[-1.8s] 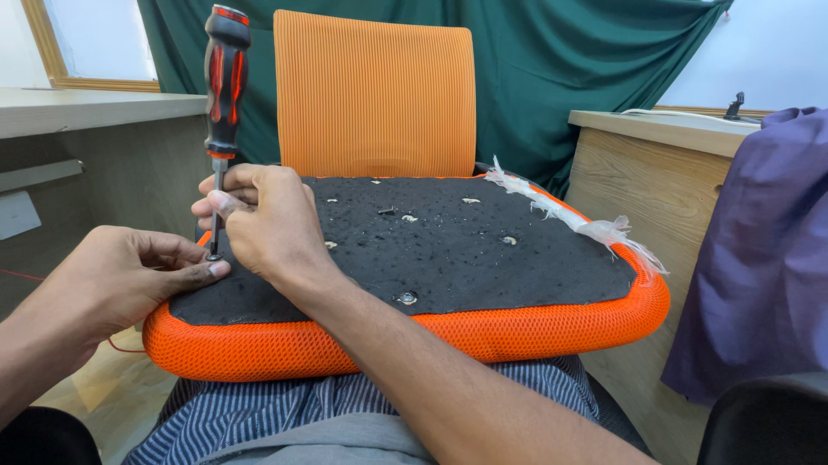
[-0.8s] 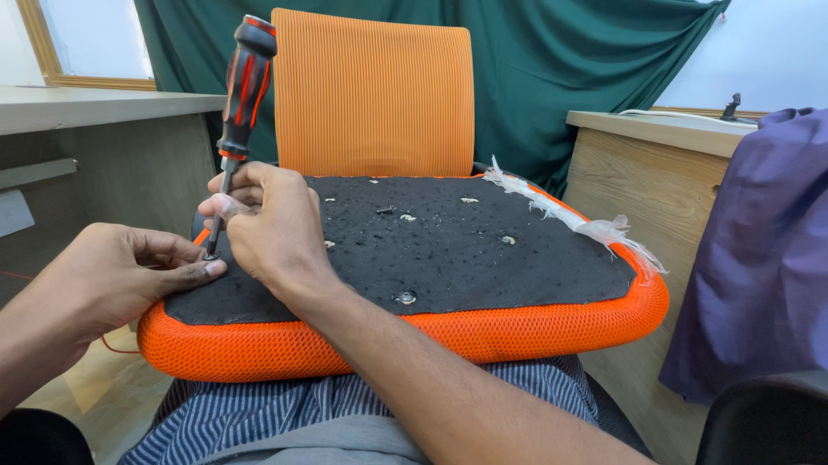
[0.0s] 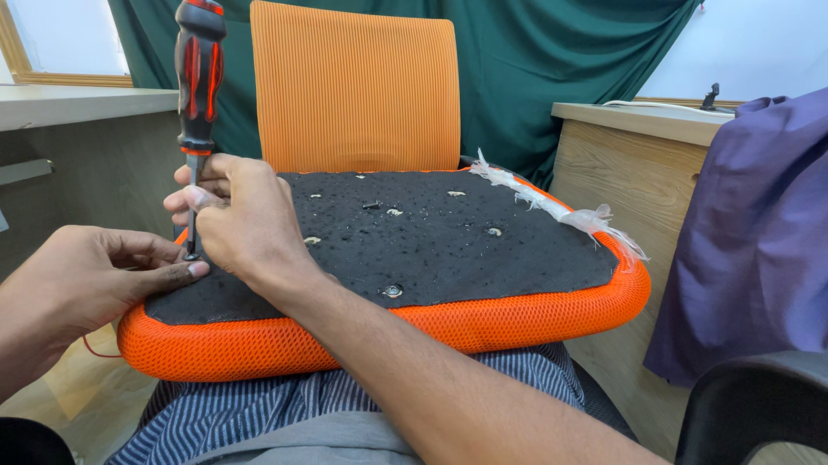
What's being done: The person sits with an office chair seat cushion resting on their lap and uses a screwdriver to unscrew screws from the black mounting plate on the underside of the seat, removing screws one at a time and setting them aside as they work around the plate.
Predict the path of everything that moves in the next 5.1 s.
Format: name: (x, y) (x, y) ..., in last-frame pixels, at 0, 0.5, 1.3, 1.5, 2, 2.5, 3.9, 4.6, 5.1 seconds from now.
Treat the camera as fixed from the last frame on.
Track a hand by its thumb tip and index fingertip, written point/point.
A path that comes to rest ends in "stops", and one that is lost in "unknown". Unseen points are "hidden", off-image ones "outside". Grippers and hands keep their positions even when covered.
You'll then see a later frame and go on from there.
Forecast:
red and black screwdriver: (195, 127) (193, 127) (214, 134) (229, 139) (185, 126) (190, 129) (184, 130) (192, 133) (190, 133)
right hand: (184, 186)/(179, 179) (179, 187)/(174, 183) (186, 195)/(204, 198) (201, 186)/(199, 185) (174, 193)/(178, 190) (179, 202)/(184, 198) (175, 202)/(174, 188) (180, 207)/(194, 199) (178, 199)/(184, 194)

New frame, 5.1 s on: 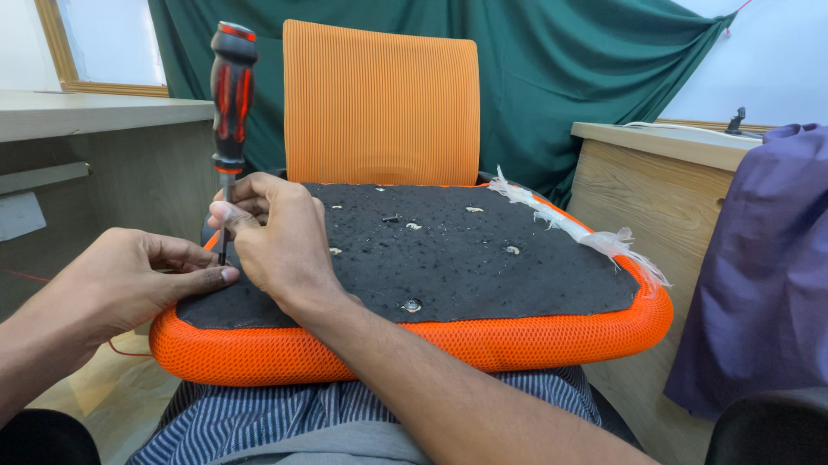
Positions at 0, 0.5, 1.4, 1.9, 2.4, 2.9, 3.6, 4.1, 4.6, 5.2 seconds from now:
red and black screwdriver: (229, 143) (224, 140) (223, 137) (223, 138) (233, 142) (227, 139) (218, 146) (207, 147) (218, 145) (229, 148)
right hand: (214, 206)/(219, 201) (214, 203)/(211, 195) (196, 206)/(227, 204) (214, 206)/(214, 202) (215, 201)/(214, 194) (218, 202)/(208, 192) (208, 216)/(219, 201) (196, 210)/(213, 206) (214, 212)/(208, 203) (218, 208)/(213, 199)

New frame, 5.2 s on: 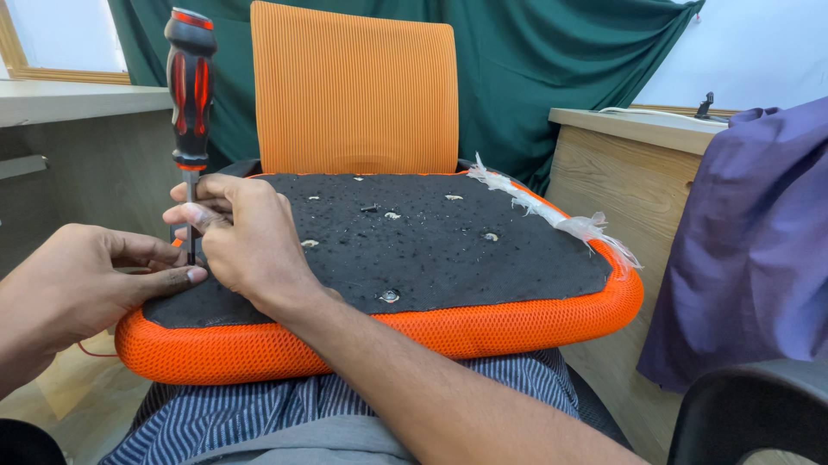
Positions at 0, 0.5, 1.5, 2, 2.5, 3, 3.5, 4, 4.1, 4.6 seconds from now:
red and black screwdriver: (190, 138) (200, 142) (208, 141) (211, 143) (189, 138) (192, 140) (191, 140) (199, 143) (197, 142) (211, 145)
right hand: (181, 202)/(175, 193) (180, 198)/(179, 190) (182, 201)/(187, 201) (193, 214)/(201, 206) (172, 210)/(187, 203) (177, 216)/(201, 210) (189, 207)/(181, 192) (180, 205)/(169, 194) (184, 210)/(176, 204) (192, 207)/(185, 206)

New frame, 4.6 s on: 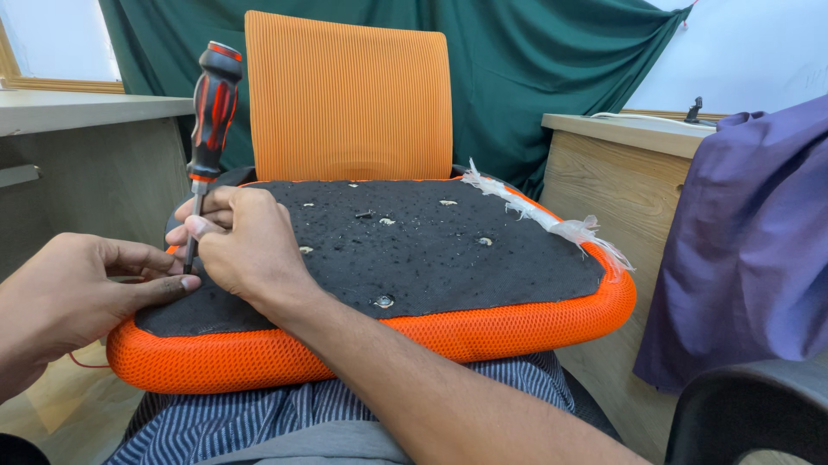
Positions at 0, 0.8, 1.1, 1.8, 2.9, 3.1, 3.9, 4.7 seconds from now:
red and black screwdriver: (206, 156) (218, 161) (215, 162) (204, 160) (189, 157) (195, 159) (191, 159) (200, 162)
right hand: (187, 217)/(180, 216) (180, 224)/(201, 234) (193, 218)/(189, 216) (185, 214)/(186, 216) (173, 222)/(173, 212) (176, 230)/(195, 220) (178, 219)/(177, 208) (150, 229)/(186, 230)

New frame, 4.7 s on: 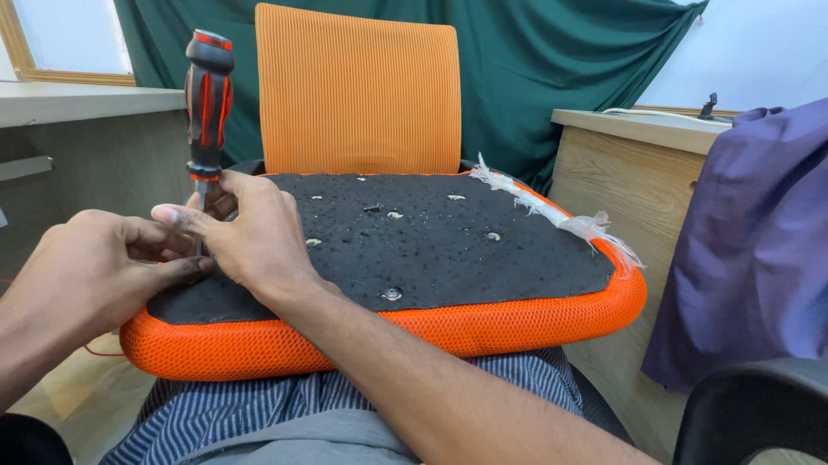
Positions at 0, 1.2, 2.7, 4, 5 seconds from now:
red and black screwdriver: (206, 147) (190, 145) (182, 145) (306, 75) (533, 192)
left hand: (194, 272)/(176, 265) (202, 255)/(185, 250) (192, 252)/(175, 240) (180, 236)/(134, 218) (370, 256)/(338, 236)
right hand: (156, 214)/(193, 216) (205, 161)/(194, 149) (159, 144)/(151, 123) (291, 66)/(292, 66) (533, 174)/(531, 186)

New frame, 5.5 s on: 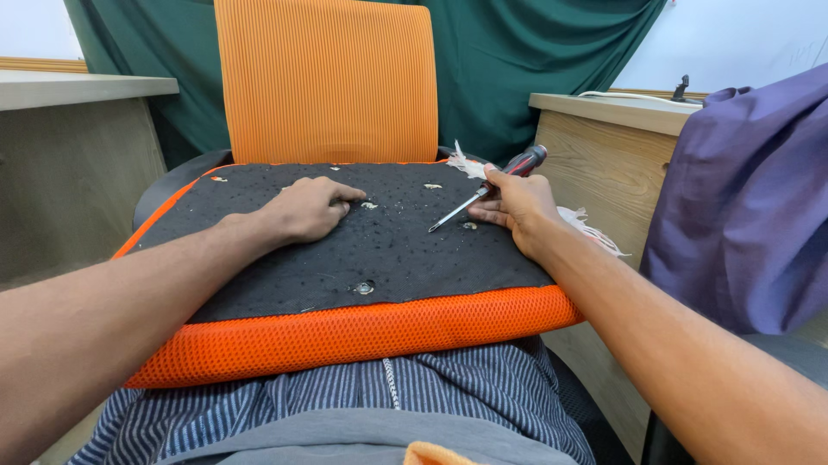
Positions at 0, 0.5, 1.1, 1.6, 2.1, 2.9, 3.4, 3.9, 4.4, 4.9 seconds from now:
red and black screwdriver: (492, 185) (488, 183) (574, 147) (539, 163) (558, 135) (395, 130) (388, 129) (384, 133) (365, 194) (327, 207)
orange seat cushion with black underside: (360, 254) (360, 254) (358, 250) (359, 253) (354, 297) stops
small dark screw: (358, 199) (260, 171) hidden hidden hidden hidden hidden hidden hidden hidden
left hand: (345, 207)/(360, 197) (256, 176)/(262, 162) (197, 194)/(186, 198) (181, 193)/(178, 196) (138, 202)/(127, 208) (280, 213)/(279, 199) (287, 209)/(282, 201) (281, 212)/(281, 194) (280, 218)/(274, 198) (274, 220)/(268, 195)
right hand: (489, 166)/(487, 186) (485, 165)/(483, 184) (545, 143)/(542, 140) (526, 181)/(539, 183) (533, 156)/(532, 163) (373, 115)/(377, 136) (367, 124)/(371, 153) (362, 154)/(373, 171) (366, 204)/(392, 219) (325, 214)/(336, 221)

